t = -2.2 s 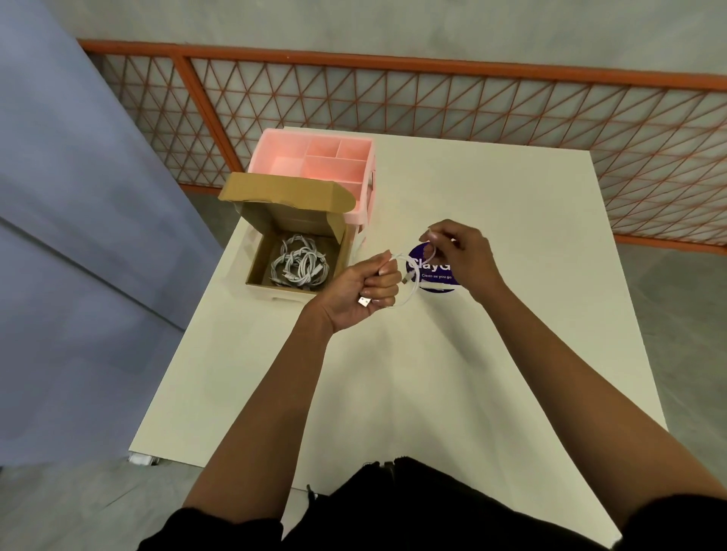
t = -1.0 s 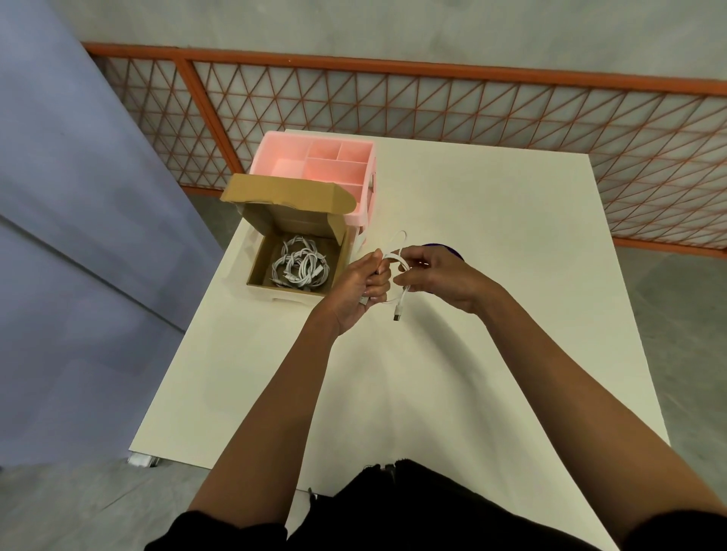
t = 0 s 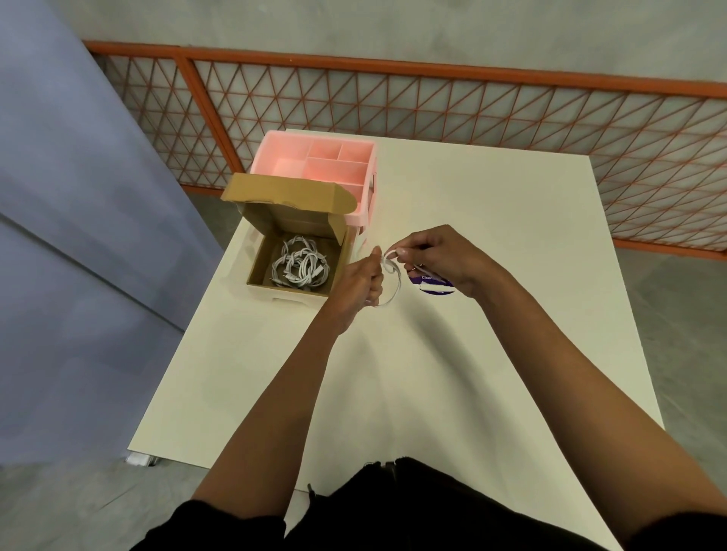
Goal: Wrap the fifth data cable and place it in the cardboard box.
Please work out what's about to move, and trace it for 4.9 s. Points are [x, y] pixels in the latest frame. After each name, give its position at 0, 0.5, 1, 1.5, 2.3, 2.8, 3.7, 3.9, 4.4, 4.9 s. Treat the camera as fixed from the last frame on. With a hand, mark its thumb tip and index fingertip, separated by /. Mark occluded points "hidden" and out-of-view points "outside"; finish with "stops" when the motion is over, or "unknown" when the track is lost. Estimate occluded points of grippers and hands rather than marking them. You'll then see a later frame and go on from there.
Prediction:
white USB data cable: [392, 273] [389, 275] [407, 291] [406, 281] [390, 281] [381, 280] [384, 288] [390, 292] [385, 284] [386, 286]
left hand: [381, 251]/[370, 275] [375, 257]/[365, 282] [402, 276]/[399, 294] [399, 262]/[396, 282] [382, 260]/[388, 274] [371, 260]/[372, 279] [366, 272]/[372, 291] [371, 278]/[378, 296] [392, 273]/[389, 273] [389, 269]/[389, 271]
right hand: [399, 254]/[388, 256] [431, 222]/[420, 226] [442, 236]/[433, 240] [434, 256]/[426, 256] [396, 271]/[384, 279] [395, 269]/[390, 272] [425, 254]/[418, 256] [431, 255]/[423, 256] [439, 262]/[432, 266] [420, 266]/[415, 268]

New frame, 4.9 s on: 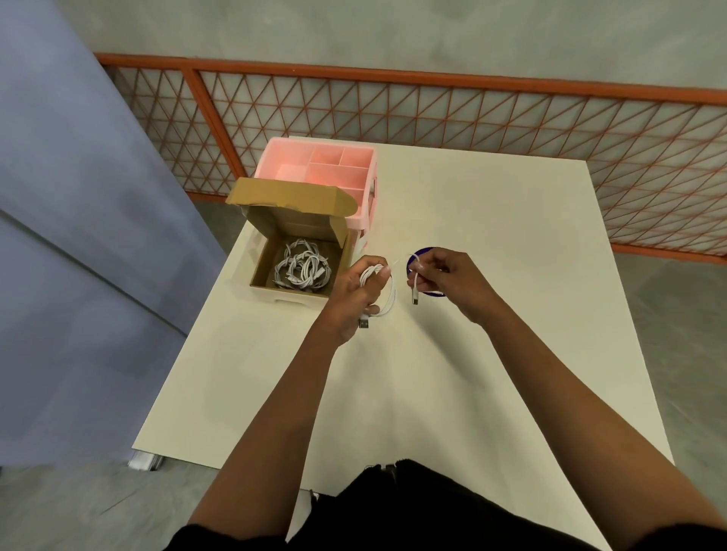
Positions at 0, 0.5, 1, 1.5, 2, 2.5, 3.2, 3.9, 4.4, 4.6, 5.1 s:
white USB data cable: [386, 286] [388, 290] [383, 289] [375, 287] [371, 290] [380, 291] [382, 294] [380, 287] [384, 295] [386, 292] [393, 283]
left hand: [389, 269]/[389, 271] [390, 272]/[388, 275] [386, 271]/[381, 274] [383, 273]/[377, 277] [380, 281]/[374, 281] [386, 279]/[378, 279] [391, 278]/[389, 272] [388, 265]/[380, 264] [386, 273]/[390, 274] [386, 271]/[395, 276] [401, 272]/[404, 267]
right hand: [419, 267]/[415, 269] [396, 280]/[395, 274] [386, 295]/[389, 280] [391, 293]/[386, 292] [397, 282]/[384, 285] [423, 276]/[409, 275] [404, 281]/[398, 279] [392, 293]/[389, 287] [403, 269]/[404, 282] [408, 261]/[407, 272] [416, 257]/[408, 268]

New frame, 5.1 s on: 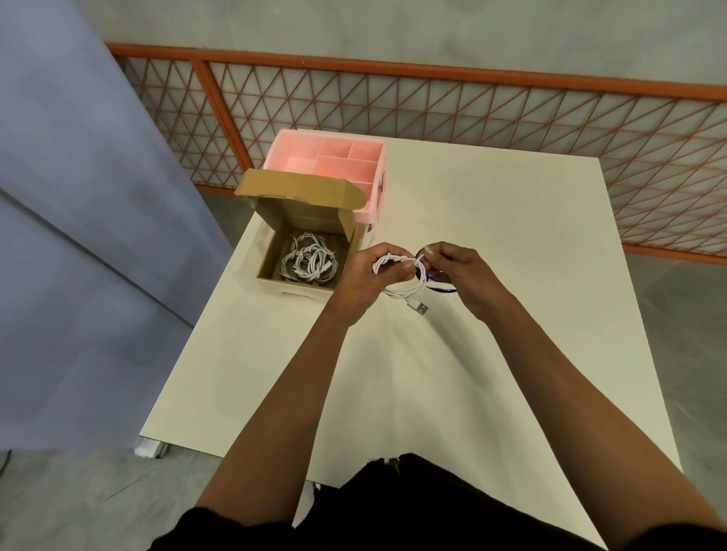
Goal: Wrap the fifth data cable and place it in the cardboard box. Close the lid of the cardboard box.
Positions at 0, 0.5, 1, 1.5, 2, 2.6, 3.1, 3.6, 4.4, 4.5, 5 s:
white USB data cable: [401, 277] [391, 277] [388, 278] [393, 284] [393, 262] [371, 277] [307, 261] [292, 245] [295, 241] [295, 241] hidden
brown cardboard box with hinged lid: [306, 232] [306, 232] [306, 232] [306, 232] [306, 232] [306, 232] [306, 232] [306, 232] [303, 219] [300, 225] [303, 251]
left hand: [409, 266]/[412, 261] [401, 266]/[400, 262] [399, 262]/[395, 257] [399, 275]/[401, 261] [386, 262]/[383, 265] [361, 278]/[364, 278] [299, 264]/[292, 264] [278, 247]/[282, 252] [255, 203]/[231, 177] [254, 210]/[238, 180] [275, 296]/[264, 262]
right hand: [424, 252]/[417, 262] [417, 271]/[409, 268] [406, 273]/[402, 267] [405, 285]/[399, 302] [413, 262]/[404, 266] [384, 279]/[382, 281] [327, 262]/[322, 257] [304, 248]/[305, 238] [347, 207]/[365, 156] [346, 221]/[348, 174] [324, 294]/[333, 245]

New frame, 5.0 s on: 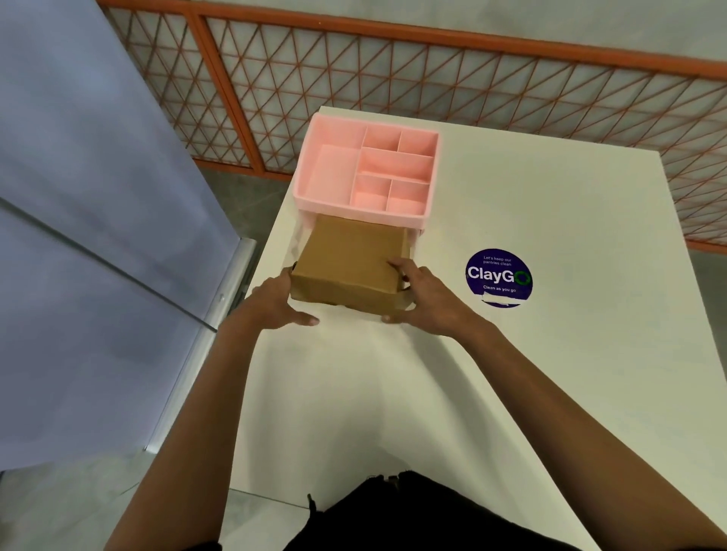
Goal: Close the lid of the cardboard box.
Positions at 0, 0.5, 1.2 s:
left hand: [321, 316]/[302, 273] [315, 287]/[307, 264] [324, 277]/[316, 286]
right hand: [383, 318]/[389, 259] [398, 302]/[391, 253] [382, 294]/[386, 267]

